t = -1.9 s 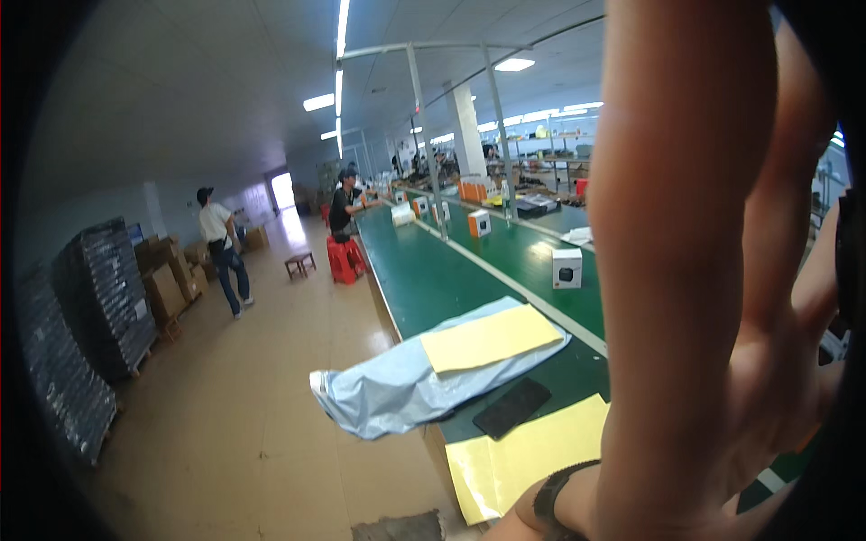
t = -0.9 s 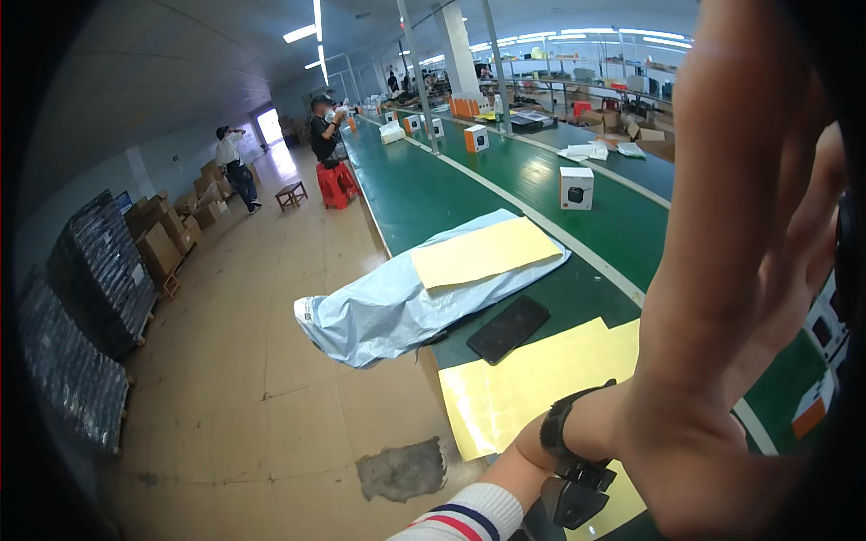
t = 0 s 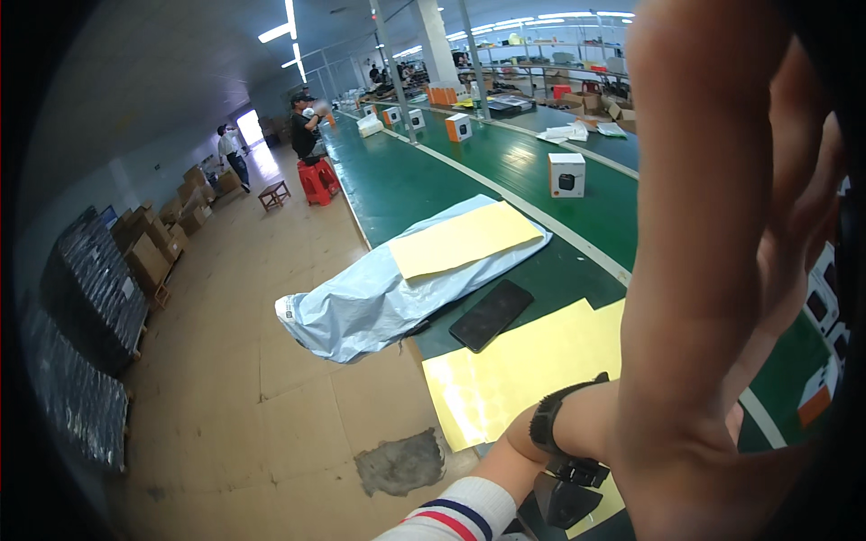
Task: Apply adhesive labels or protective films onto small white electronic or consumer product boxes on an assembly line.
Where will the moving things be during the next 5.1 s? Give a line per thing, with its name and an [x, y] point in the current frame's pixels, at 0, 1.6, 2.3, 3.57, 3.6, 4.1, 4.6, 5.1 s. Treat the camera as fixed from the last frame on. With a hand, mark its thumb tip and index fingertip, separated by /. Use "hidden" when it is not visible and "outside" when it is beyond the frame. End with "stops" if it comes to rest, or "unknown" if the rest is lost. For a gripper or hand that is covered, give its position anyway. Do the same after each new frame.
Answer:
white and orange product box: [567, 174] [577, 191] [607, 198] [676, 497] [677, 494] [669, 493] [659, 500] [655, 500]
left hand: outside/[810, 421] [574, 209]/[572, 169] [591, 210]/[603, 183] [625, 509]/[675, 489] [626, 509]/[675, 490] [619, 515]/[660, 502] [606, 520]/[644, 509] [604, 522]/[642, 511]
right hand: [722, 395]/[715, 397] [711, 411]/[705, 418] [724, 413]/[716, 414] [727, 398]/[719, 400] stops

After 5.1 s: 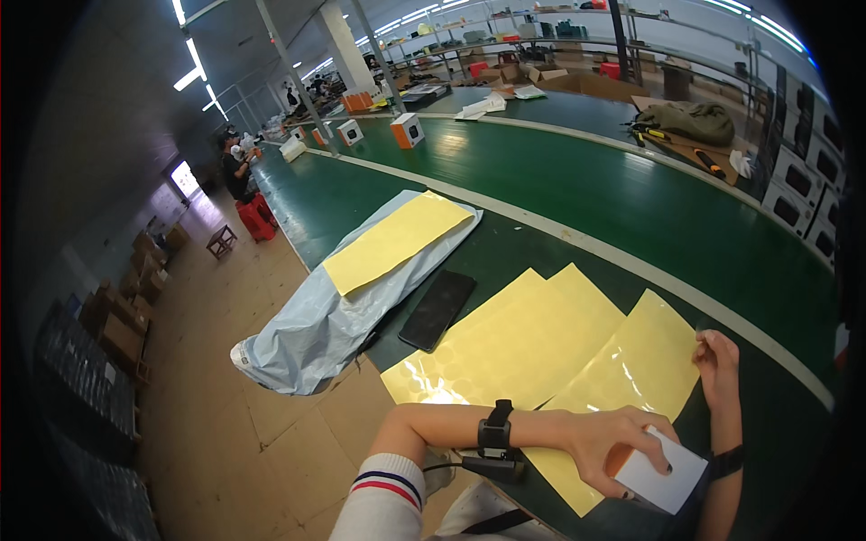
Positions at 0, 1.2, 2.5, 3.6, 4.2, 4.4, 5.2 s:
white and orange product box: [658, 472] [673, 470] [655, 473] [652, 465] [661, 470] [713, 469] hidden
clear round sticker: [701, 326] hidden [680, 445] hidden hidden hidden hidden
left hand: [615, 494]/[654, 473] [596, 476]/[639, 453] [600, 504]/[643, 485] [593, 499]/[637, 481] [582, 493]/[644, 452] [589, 484]/[644, 430] [599, 481]/[652, 431]
right hand: [710, 334]/[702, 338] [713, 392]/[708, 396] [690, 457]/[699, 457] [643, 506]/[662, 492] [625, 503]/[673, 448] [683, 504]/[741, 461] unknown

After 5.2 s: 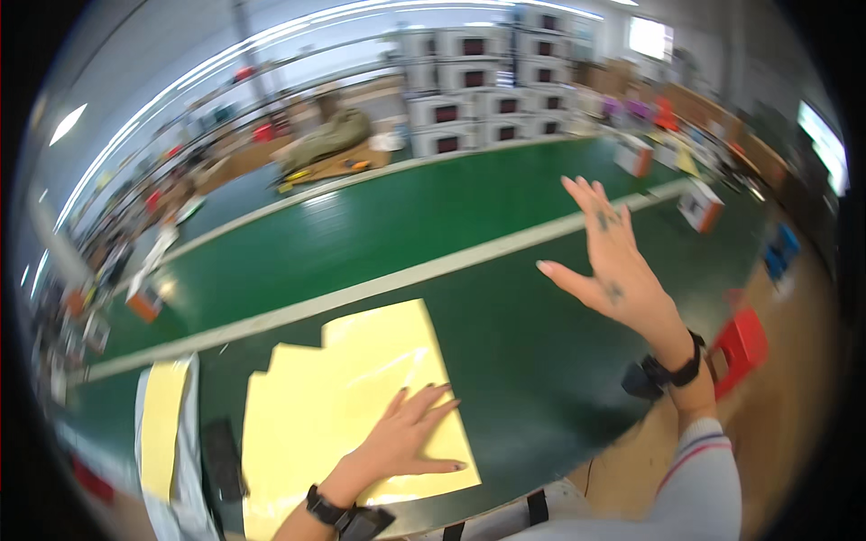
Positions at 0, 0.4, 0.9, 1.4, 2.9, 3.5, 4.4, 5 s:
yellow sticker sheet: [395, 392] [395, 392] [402, 403] [388, 384] [417, 346] [412, 335] [414, 366] [415, 365]
left hand: [462, 465]/[455, 400] [476, 457]/[458, 392] [383, 379]/[350, 344] [341, 353]/[326, 330] [375, 399]/[377, 370] [369, 400]/[369, 368] [380, 415]/[385, 401] [393, 418]/[384, 422]
right hand: [551, 273]/[575, 190] [422, 359]/[417, 311] [429, 367]/[417, 318] [428, 333]/[421, 294] [454, 277]/[443, 248] [459, 267]/[454, 235] [411, 387]/[392, 375] [417, 413]/[395, 405]

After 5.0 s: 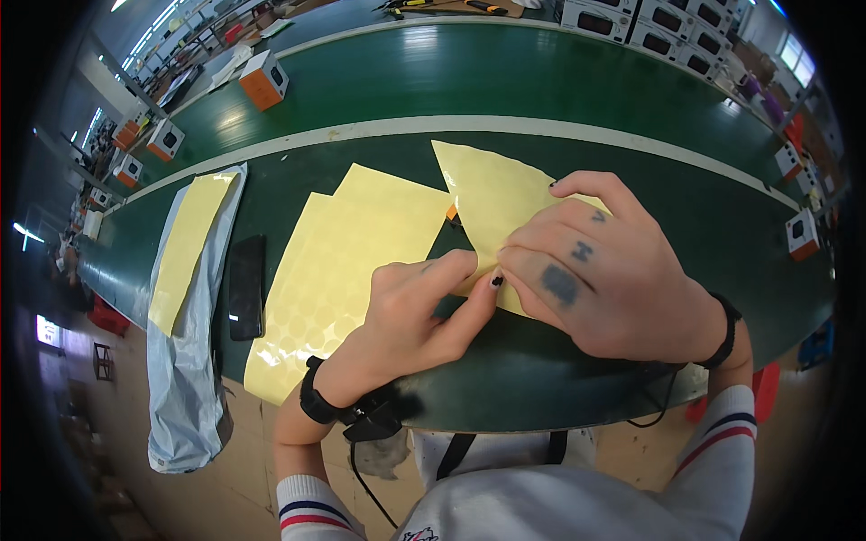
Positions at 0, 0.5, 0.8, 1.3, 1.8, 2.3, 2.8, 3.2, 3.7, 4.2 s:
white and orange product box: [264, 81] [264, 81] [264, 81] [264, 81] [264, 81] [264, 81] [325, 0] [537, 261] [545, 365] [544, 380]
yellow sticker sheet: [521, 223] [527, 216] [523, 215] [550, 245] [548, 235] [540, 241] stops
clear round sticker: hidden hidden hidden [543, 216] [555, 177] [575, 192] [578, 188] [669, 128] [621, 277] [565, 294]
left hand: [491, 281]/[478, 283] [490, 278]/[487, 269] [495, 280]/[496, 271] [489, 267]/[495, 237] [450, 242]/[433, 180] [305, 70]/[277, 60] [332, 56]/[312, 45] [493, 304]/[533, 222] [534, 398]/[584, 341] [529, 404]/[576, 357]
right hand: [528, 283]/[515, 263] [530, 265]/[529, 253] [527, 268]/[524, 258] [564, 218]/[563, 203] [573, 175]/[568, 189] [584, 193]/[581, 201] [590, 188]/[585, 196] [690, 138]/[673, 138] [653, 274]/[647, 268] [595, 298]/[597, 294]

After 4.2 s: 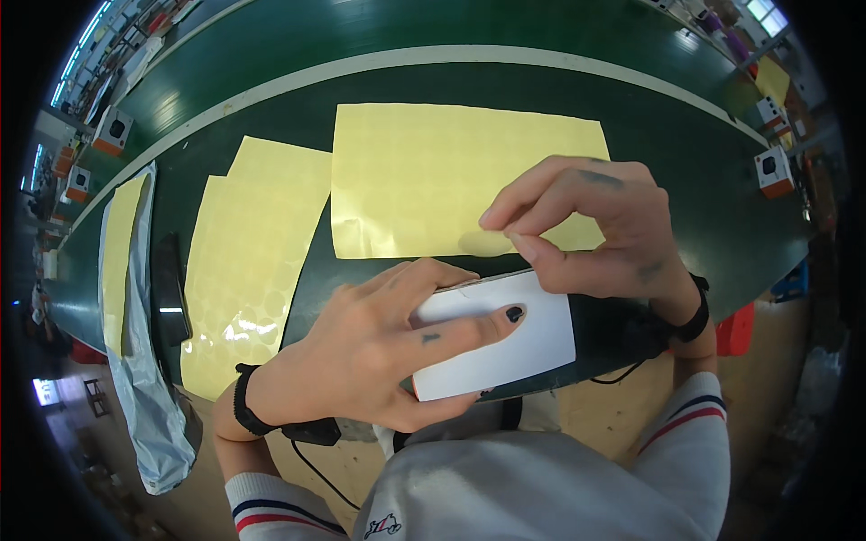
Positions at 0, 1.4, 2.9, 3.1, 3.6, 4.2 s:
white and orange product box: [492, 335] [496, 339] [774, 163] stops
yellow sticker sheet: [467, 179] [467, 179] [467, 179] [468, 167] [474, 175] [493, 182]
left hand: [462, 380]/[510, 323] [461, 385]/[497, 353] [455, 310]/[468, 246] [447, 277]/[459, 215] [367, 180]/[347, 134] [411, 208]/[422, 187]
right hand: [530, 242]/[530, 239] [542, 348]/[540, 347] [653, 206]/[676, 155] [544, 233]/[548, 150] [485, 211]/[493, 132] [489, 250]/[463, 203]

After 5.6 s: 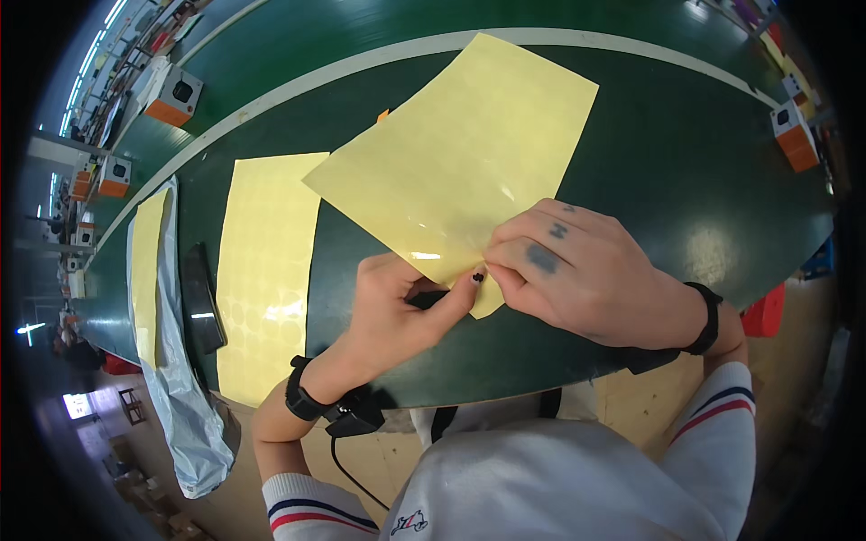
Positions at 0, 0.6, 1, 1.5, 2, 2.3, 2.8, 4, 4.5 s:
white and orange product box: [173, 95] [173, 95] [173, 95] [173, 95] [173, 95] [173, 95] [207, 61] [595, 339] [572, 335]
yellow sticker sheet: [463, 169] [466, 168] [484, 156] [485, 164] [486, 164] [498, 170] [504, 156] stops
clear round sticker: hidden [494, 236] [485, 221] [478, 246] [501, 194] hidden hidden [568, 236] [560, 252]
left hand: [472, 279]/[478, 256] [472, 275]/[476, 252] [462, 262]/[467, 254] [465, 271]/[474, 250] [468, 264]/[465, 270] [462, 311]/[425, 325] [218, 67]/[193, 56] [501, 379]/[561, 319] [512, 398]/[564, 343]
right hand: [512, 267]/[506, 257] [531, 233]/[528, 226] [517, 231]/[508, 205] [498, 252]/[502, 237] [515, 193]/[516, 184] [522, 164]/[526, 175] [536, 158]/[536, 170] [590, 215]/[591, 208] [590, 246]/[595, 238]

